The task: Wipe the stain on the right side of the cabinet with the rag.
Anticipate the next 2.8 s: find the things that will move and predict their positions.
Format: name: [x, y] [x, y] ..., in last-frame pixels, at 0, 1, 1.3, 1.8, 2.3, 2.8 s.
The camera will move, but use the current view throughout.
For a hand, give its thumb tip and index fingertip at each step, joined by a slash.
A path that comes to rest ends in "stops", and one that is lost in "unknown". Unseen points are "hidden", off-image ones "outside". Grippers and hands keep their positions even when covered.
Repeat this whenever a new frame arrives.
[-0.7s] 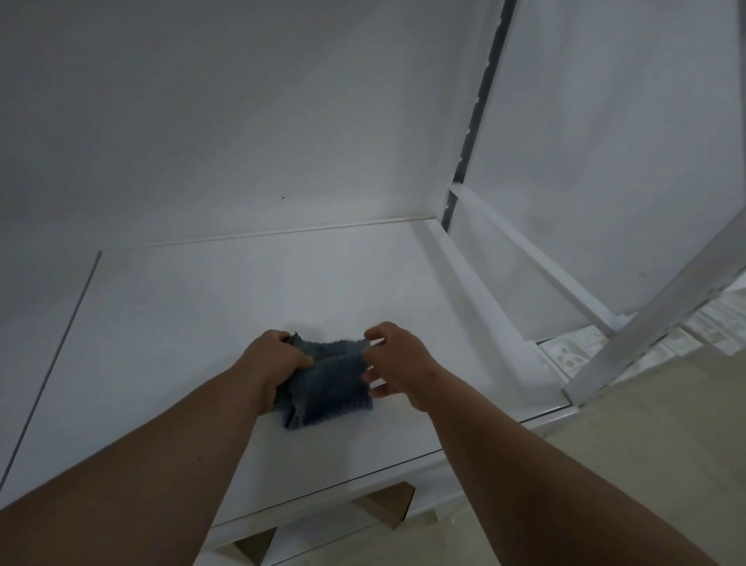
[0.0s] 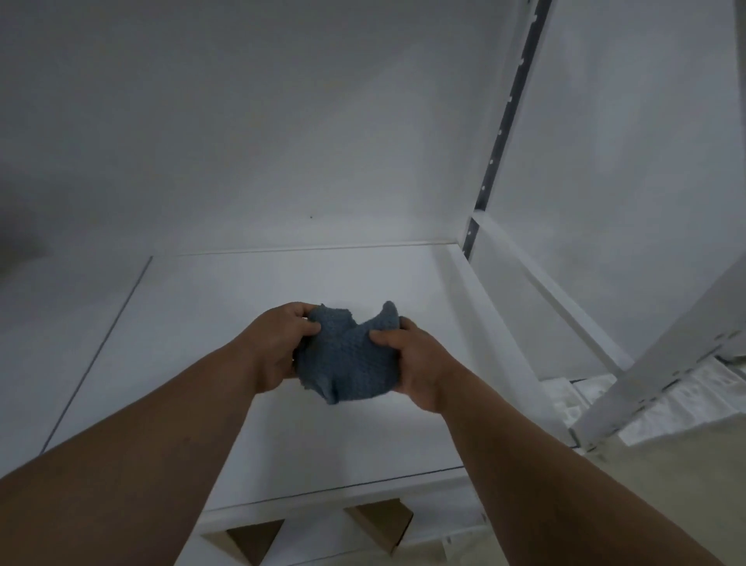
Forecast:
blue rag: [347, 356] outside outside outside outside outside
left hand: [317, 329]/[331, 318] outside outside outside outside outside
right hand: [368, 334]/[367, 325] outside outside outside outside outside

